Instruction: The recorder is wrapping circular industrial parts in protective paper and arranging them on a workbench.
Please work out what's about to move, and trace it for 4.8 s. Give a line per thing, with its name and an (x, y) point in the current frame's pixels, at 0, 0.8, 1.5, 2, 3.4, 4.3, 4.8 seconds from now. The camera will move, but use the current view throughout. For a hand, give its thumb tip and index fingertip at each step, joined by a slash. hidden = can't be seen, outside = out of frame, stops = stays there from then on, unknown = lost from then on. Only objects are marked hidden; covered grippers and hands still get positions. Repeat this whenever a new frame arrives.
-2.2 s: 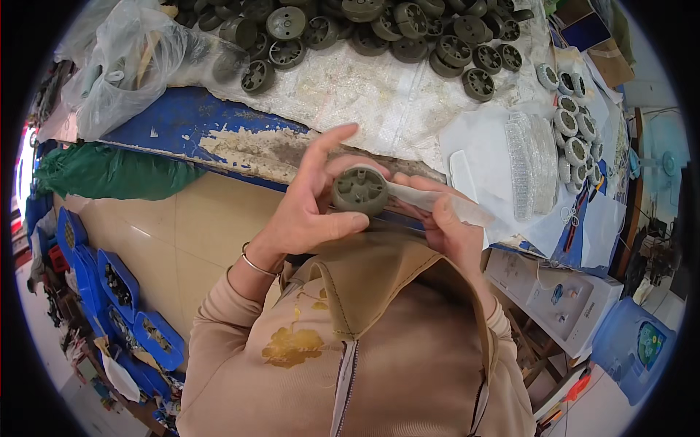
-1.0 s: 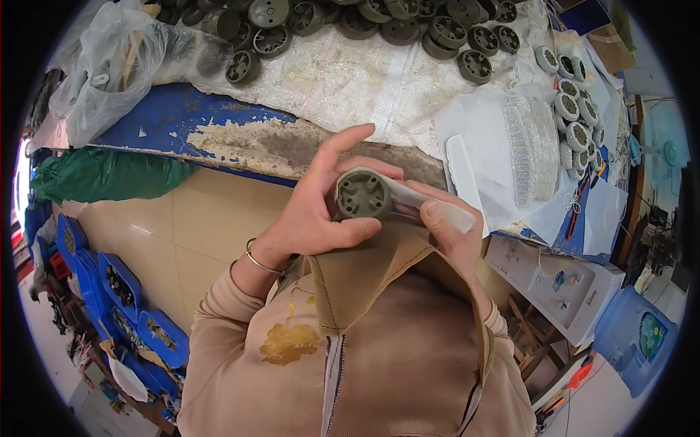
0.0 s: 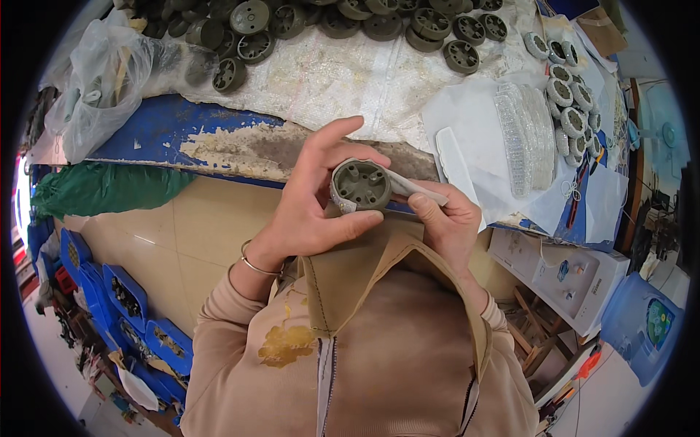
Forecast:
olive green plastic wheel: (361, 186) (370, 177) (367, 160) (380, 186) (358, 193) (359, 175) (357, 183)
silver glitter strip: (394, 179) (393, 165) (371, 185) (379, 212) (371, 169) (342, 179) (356, 206)
left hand: (377, 222)/(356, 117) (391, 217)/(365, 118) (393, 189)/(342, 107) (390, 223)/(355, 82) (361, 147)/(380, 163) (333, 135)/(364, 141) (337, 145)/(374, 160)
right hand: (411, 198)/(407, 179) (409, 189)/(408, 175) (396, 183)/(399, 158) (380, 231)/(376, 151) (373, 178)/(351, 154) (356, 194)/(357, 142) (375, 196)/(361, 142)

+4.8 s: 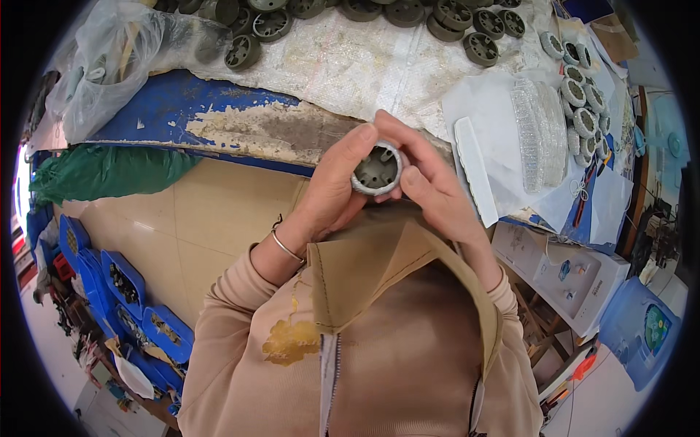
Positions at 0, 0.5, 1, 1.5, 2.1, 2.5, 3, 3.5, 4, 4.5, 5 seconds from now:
olive green plastic wheel: (376, 167) (379, 168) (387, 161) (377, 184) (387, 187) (383, 178) (378, 156) (380, 152) (387, 160) (381, 179) (380, 168)
silver glitter strip: (374, 191) (379, 191) (402, 179) (379, 160) (389, 165) (396, 159) (398, 154) (375, 129) (384, 142) (377, 193) (394, 152)
left hand: (358, 126)/(394, 144) (346, 110)/(410, 143) (390, 182)/(391, 125) (360, 126)/(404, 166) (387, 133)/(409, 159) (387, 135)/(407, 161) (369, 112)/(396, 128) (357, 111)/(399, 130) (354, 117)/(396, 126) (378, 130)/(399, 135) (375, 125)/(399, 138)
right hand: (396, 181)/(381, 125) (380, 204)/(383, 139) (384, 198)/(394, 141) (414, 159)/(385, 135) (394, 164)/(366, 150) (400, 167)/(372, 147) (380, 178)/(382, 119) (366, 178)/(379, 120) (369, 176)/(377, 123) (391, 161)/(373, 135) (393, 172)/(383, 125)

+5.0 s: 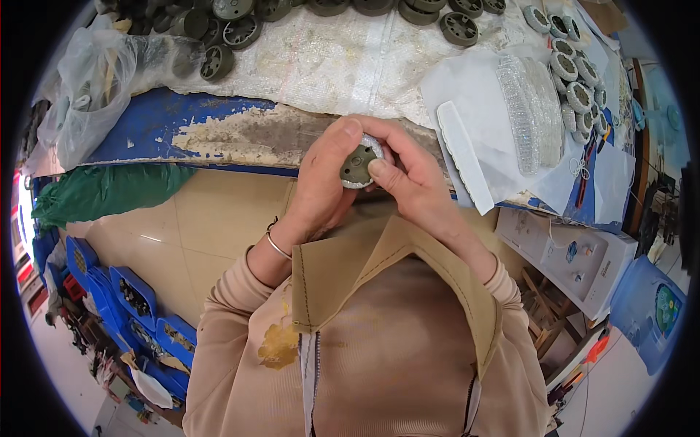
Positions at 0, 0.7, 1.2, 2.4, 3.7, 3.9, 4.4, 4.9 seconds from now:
olive green plastic wheel: (359, 164) (365, 141) (524, 79) (573, 56) hidden hidden hidden hidden
silver glitter strip: (373, 145) (373, 162) (523, 92) (570, 69) hidden hidden hidden hidden
silver glitter strip: (465, 156) (465, 156) (465, 156) (473, 157) (445, 179) (429, 155) (416, 104) (393, 153)
olive green plastic wheel: hidden hidden hidden hidden (283, 31) (352, 96) (323, 95) (342, 114)
olive green plastic wheel: hidden hidden hidden hidden hidden (398, 93) (317, 72) (317, 72)
left hand: (349, 120)/(377, 130) (355, 103)/(392, 122) (415, 110)/(431, 129) (432, 178)/(451, 151) (302, 52)/(271, 4) (369, 131)/(349, 54) (314, 110)/(327, 70) (303, 107)/(335, 76)
right hand: (374, 166)/(360, 119) (367, 193)/(369, 115) (504, 99)/(530, 68) (476, 144)/(477, 144) (450, 157)/(450, 153) (450, 121)/(440, 125) (435, 82)/(429, 87) (416, 144)/(409, 144)

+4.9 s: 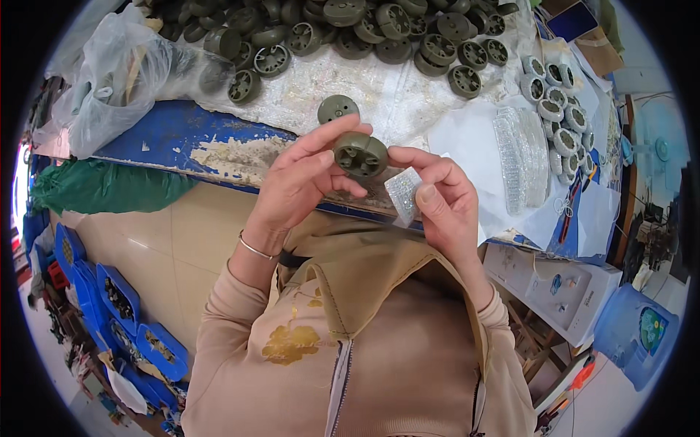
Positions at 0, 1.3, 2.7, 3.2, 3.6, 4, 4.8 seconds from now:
silver glitter strip: (404, 194) (393, 203) (381, 207) (421, 190) (427, 209) (422, 212) (426, 205)
olive green plastic wheel: (360, 155) (363, 166) (338, 175) (346, 179) (361, 189) (362, 184) (380, 191)
left hand: (329, 146)/(356, 120) (383, 200)/(375, 150) (351, 225)/(360, 144) (365, 211)/(361, 155) (381, 207)/(375, 153) (389, 207)/(371, 140) (390, 227)/(362, 129)
right hand: (422, 187)/(416, 186) (395, 185)/(399, 190) (375, 231)/(379, 131) (456, 186)/(403, 164) (443, 207)/(401, 187) (452, 214)/(408, 193) (453, 211)/(420, 192)

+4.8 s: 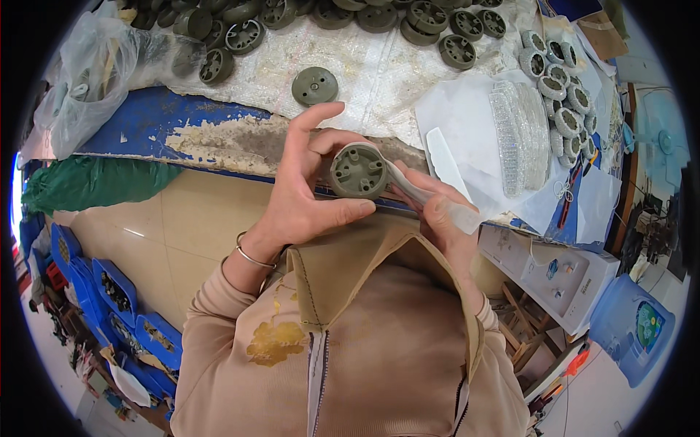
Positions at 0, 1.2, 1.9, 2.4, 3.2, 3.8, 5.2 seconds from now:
silver glitter strip: (409, 188) (407, 184) (403, 173) (399, 159) (368, 183) (386, 176) (389, 179)
olive green plastic wheel: (359, 172) (377, 180) (380, 182) (374, 167) (369, 156) (388, 168) (388, 175)
left hand: (370, 212)/(339, 103) (392, 221)/(366, 104) (391, 226)/(377, 106) (393, 205)/(372, 103) (396, 186)/(347, 101) (372, 146)/(390, 108) (392, 146)/(389, 110)
right hand: (442, 195)/(405, 172) (415, 197)/(412, 173) (409, 192)/(406, 168) (405, 181)/(404, 162) (398, 184)/(399, 152) (405, 193)/(400, 155) (407, 168)/(402, 161)

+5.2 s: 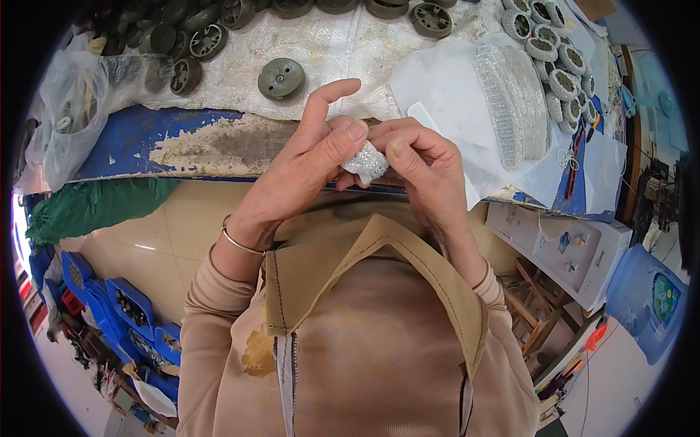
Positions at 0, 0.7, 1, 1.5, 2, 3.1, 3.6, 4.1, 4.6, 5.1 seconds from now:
silver glitter strip: (366, 163) (349, 160) (342, 151) (333, 157) (341, 153) (340, 157) (349, 149) (354, 141) (346, 150) (344, 151)
olive green plastic wheel: (364, 158) (361, 142) (365, 142) (358, 149) (347, 145) (341, 154) (342, 148) (346, 145) (348, 143) (343, 151)
left hand: (361, 126)/(360, 90) (340, 116)/(356, 67) (325, 111)/(365, 79) (328, 98)/(378, 94) (310, 96)/(366, 108) (334, 114)/(358, 127) (343, 132)/(359, 118) (336, 132)/(341, 117) (334, 146)/(329, 87) (353, 165)/(351, 109)
right hand: (384, 149)/(379, 142) (373, 185)/(364, 96) (358, 200)/(356, 103) (347, 194)/(350, 108) (361, 186)/(365, 157) (349, 179)/(358, 165) (364, 164)/(371, 152) (367, 153)/(374, 140) (394, 162)/(396, 144) (379, 169)/(374, 154)

